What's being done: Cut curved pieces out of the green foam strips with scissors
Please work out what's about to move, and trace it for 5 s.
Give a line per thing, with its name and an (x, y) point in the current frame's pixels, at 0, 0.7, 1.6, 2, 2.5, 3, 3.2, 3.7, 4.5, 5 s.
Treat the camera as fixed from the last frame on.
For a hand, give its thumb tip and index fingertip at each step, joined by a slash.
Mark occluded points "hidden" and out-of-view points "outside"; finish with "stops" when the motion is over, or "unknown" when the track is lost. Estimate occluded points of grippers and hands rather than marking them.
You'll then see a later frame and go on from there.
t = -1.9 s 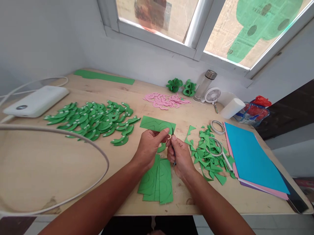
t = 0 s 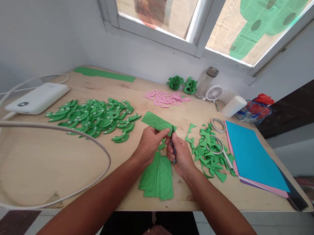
green foam strip with traced curves: (158, 123) (159, 123) (160, 122) (161, 120) (161, 121) (162, 119) (163, 119) (164, 119) stops
left hand: (172, 130)/(167, 144) (172, 130)/(167, 143) (171, 129)/(168, 131) stops

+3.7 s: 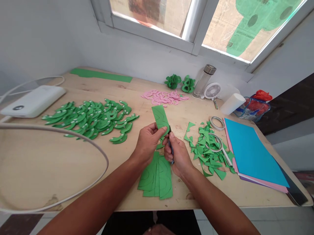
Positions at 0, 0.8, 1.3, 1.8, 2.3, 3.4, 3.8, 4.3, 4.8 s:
green foam strip with traced curves: (161, 119) (161, 119) (162, 119) (163, 119) (164, 120) (166, 121) stops
left hand: (169, 129)/(168, 131) (168, 128)/(166, 130) (169, 128)/(166, 130) (169, 129)/(166, 132) (169, 129)/(165, 131) (170, 130)/(165, 134) (170, 129)/(164, 133) stops

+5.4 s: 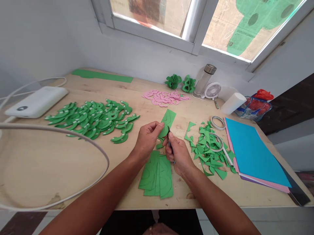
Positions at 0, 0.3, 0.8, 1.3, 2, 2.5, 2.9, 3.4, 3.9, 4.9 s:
green foam strip with traced curves: (167, 122) (167, 122) (168, 123) (168, 123) (168, 124) (168, 124) (166, 121) (167, 125) (171, 128) (169, 126)
small dark scissors: (170, 143) (170, 143) (170, 143) (170, 143) (170, 143) (170, 143) (170, 142) (174, 142) (179, 143) (179, 137)
left hand: (166, 125)/(162, 134) (167, 125)/(163, 134) (166, 125)/(163, 133) (166, 126)/(162, 133) (168, 126)/(163, 135) (168, 126)/(164, 135) (164, 123)/(162, 129) (169, 129)/(164, 129) (174, 134)/(169, 135) (171, 128)/(168, 130)
right hand: (168, 132)/(165, 145) (169, 132)/(165, 145) (168, 132)/(165, 145) (168, 132)/(165, 145) (167, 132)/(165, 145) (167, 132)/(165, 145) (169, 132)/(164, 144) (173, 129)/(171, 144) (177, 129)/(176, 141) (174, 131)/(174, 140)

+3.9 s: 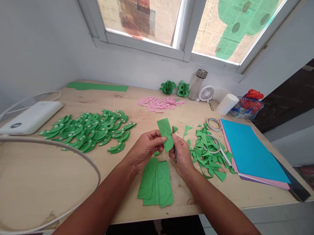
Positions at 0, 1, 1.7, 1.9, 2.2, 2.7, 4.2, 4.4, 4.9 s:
green foam strip with traced curves: (166, 134) (164, 132) (162, 131) (160, 130) (160, 130) (161, 131) (161, 134) stops
small dark scissors: (175, 148) (175, 142) (173, 151) (172, 152) (173, 147) (172, 151) (169, 154) stops
left hand: (169, 139)/(165, 140) (166, 134)/(164, 135) (164, 132)/(162, 134) (162, 131)/(160, 131) (162, 131)/(160, 131) (163, 132)/(161, 132) (164, 135)/(161, 138) stops
right hand: (172, 134)/(173, 146) (169, 136)/(170, 145) (170, 138)/(166, 148) (171, 138)/(167, 149) (174, 138)/(170, 148) (170, 139)/(163, 149) (167, 140)/(161, 150) stops

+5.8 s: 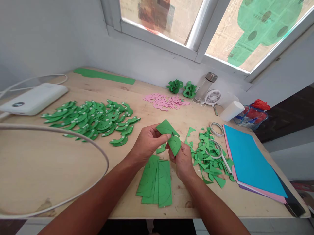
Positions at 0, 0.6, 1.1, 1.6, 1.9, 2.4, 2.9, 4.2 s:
green foam strip with traced curves: (170, 135) (171, 136) (171, 137) (169, 136) (167, 137) (166, 139) stops
small dark scissors: (174, 156) (175, 156) (175, 155) (174, 145) stops

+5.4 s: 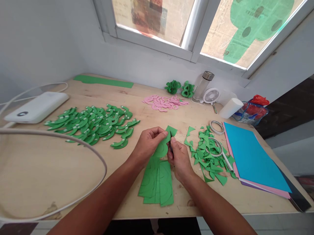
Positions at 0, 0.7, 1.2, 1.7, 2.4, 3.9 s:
green foam strip with traced curves: (164, 144) (163, 146) (162, 147) (160, 148) (159, 150) (165, 133)
small dark scissors: (171, 146) (171, 146) (170, 146) (170, 146) (170, 147) (186, 137)
left hand: (170, 133)/(167, 140) (171, 134)/(166, 138) (170, 134)/(167, 137) (170, 134)/(167, 137) (171, 136)/(167, 140) (165, 128)/(159, 131)
right hand: (171, 137)/(169, 151) (170, 137)/(169, 152) (170, 139)/(170, 154) (170, 138)/(167, 152) (169, 138)/(170, 154) (177, 136)/(179, 139)

